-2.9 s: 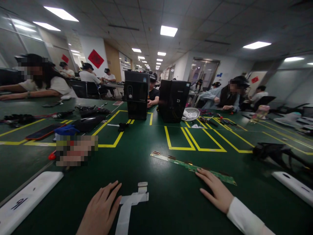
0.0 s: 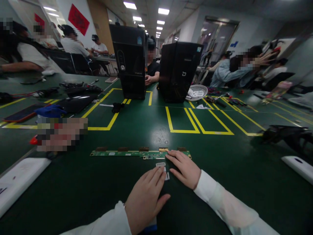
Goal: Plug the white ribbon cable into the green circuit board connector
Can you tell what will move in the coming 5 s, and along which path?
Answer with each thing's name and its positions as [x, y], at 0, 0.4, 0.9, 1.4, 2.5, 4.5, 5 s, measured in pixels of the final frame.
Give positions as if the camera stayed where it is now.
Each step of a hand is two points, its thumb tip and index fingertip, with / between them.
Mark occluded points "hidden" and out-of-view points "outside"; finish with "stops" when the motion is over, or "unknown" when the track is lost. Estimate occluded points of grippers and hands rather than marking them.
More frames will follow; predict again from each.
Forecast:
long green circuit board: [141, 153] [140, 153] [140, 152] [140, 152] [140, 163] hidden [251, 143]
white ribbon cable with blue tip: [165, 175] [165, 175] [165, 172] [165, 172] [148, 185] hidden [237, 143]
left hand: [169, 195]/[167, 174] [169, 194]/[166, 172] [167, 192]/[165, 170] [166, 188]/[167, 168] [151, 176]/[159, 162] [120, 190]/[126, 171] [121, 189]/[126, 172]

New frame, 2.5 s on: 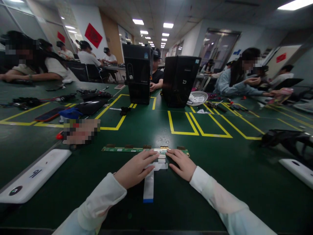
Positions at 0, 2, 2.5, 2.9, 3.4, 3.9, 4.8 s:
long green circuit board: [144, 150] hidden [247, 145] [247, 144] [249, 148] [249, 148] [249, 145]
white ribbon cable with blue tip: [150, 176] hidden [235, 146] [237, 151] [189, 151] [131, 183] [129, 185]
left hand: [153, 167]/[159, 157] [126, 179]/[131, 165] [127, 179]/[132, 165] [126, 180]/[131, 165] [126, 179]/[132, 165] [120, 173]/[122, 163] [121, 174]/[122, 164]

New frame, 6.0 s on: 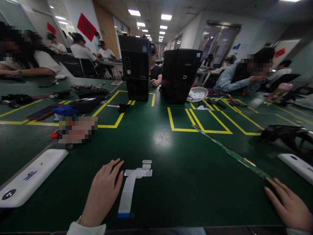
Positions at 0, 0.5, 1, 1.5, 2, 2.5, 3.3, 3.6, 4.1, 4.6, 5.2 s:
long green circuit board: [232, 154] [204, 144] [146, 144] [140, 145] [145, 147] [148, 151] stops
white ribbon cable with blue tip: [130, 184] [130, 184] [130, 184] [130, 184] [130, 184] [149, 174] [165, 169] stops
left hand: [122, 173]/[121, 162] [123, 172]/[122, 161] [123, 172]/[122, 161] [123, 173]/[121, 162] [129, 178]/[133, 165] [147, 178]/[154, 168] [168, 180]/[167, 164] [168, 180]/[167, 164] [167, 179]/[166, 164] [167, 179]/[166, 164] [169, 177]/[167, 162]
right hand: [266, 193]/[267, 175] [242, 170]/[236, 157] [180, 155]/[176, 146] [170, 157]/[164, 150] [167, 165]/[161, 153] [172, 165]/[166, 155] stops

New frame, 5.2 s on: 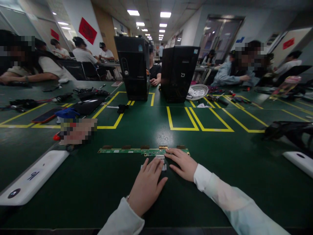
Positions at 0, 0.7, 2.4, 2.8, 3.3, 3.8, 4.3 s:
long green circuit board: [144, 151] [141, 152] [245, 154] [251, 145] stops
white ribbon cable with blue tip: [163, 168] [147, 177] [228, 159] [237, 148] [241, 155] [190, 158] [138, 182]
left hand: [166, 177]/[165, 162] [122, 179]/[126, 165] [125, 176]/[127, 162] stops
right hand: [171, 165]/[164, 156] [170, 166]/[162, 159] [246, 169]/[249, 163] [252, 156]/[257, 155] [252, 157]/[255, 157] [202, 156]/[197, 149] [155, 174]/[148, 165]

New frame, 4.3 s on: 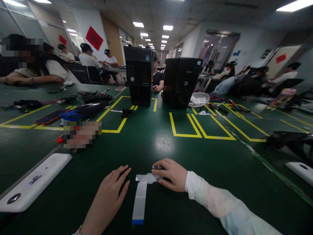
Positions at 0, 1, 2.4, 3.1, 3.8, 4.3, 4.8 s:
long green circuit board: [257, 155] [254, 154] [195, 145] [146, 148] [148, 150] stops
white ribbon cable with blue tip: [142, 189] [140, 191] [140, 191] [140, 191] [140, 191] [157, 177] [164, 170]
left hand: [128, 183]/[130, 169] [128, 183]/[130, 169] [128, 184]/[129, 169] [128, 184]/[130, 169] [128, 183]/[131, 169] [155, 185]/[161, 172] [167, 184]/[167, 167]
right hand: [159, 182]/[152, 172] [243, 152]/[251, 154] [223, 165]/[219, 155] [177, 166]/[173, 150] [170, 170]/[167, 155] [169, 177]/[166, 157] [170, 173]/[166, 157]

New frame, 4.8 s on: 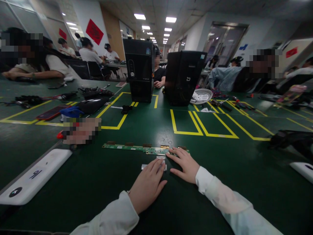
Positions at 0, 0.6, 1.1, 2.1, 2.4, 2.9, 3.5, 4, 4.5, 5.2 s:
long green circuit board: [146, 149] [146, 150] [146, 150] [146, 150] [146, 150] [146, 150] [166, 155] [248, 174] [262, 166] [265, 160]
white ribbon cable with blue tip: [164, 167] [165, 167] [165, 166] [150, 174] [148, 175] [148, 175] [168, 183] [230, 183] [239, 162] [244, 162]
left hand: [166, 181]/[166, 164] [167, 182]/[166, 164] [166, 180]/[166, 163] [152, 182]/[151, 160] [116, 190]/[115, 168] [122, 175]/[122, 161] stops
right hand: [170, 170]/[166, 154] [170, 170]/[166, 155] [170, 172]/[166, 155] [171, 167]/[166, 155] [171, 168]/[164, 159] [163, 176]/[157, 161] [184, 186]/[177, 169] [255, 204]/[249, 187] [255, 176]/[257, 171] [258, 166]/[261, 167]

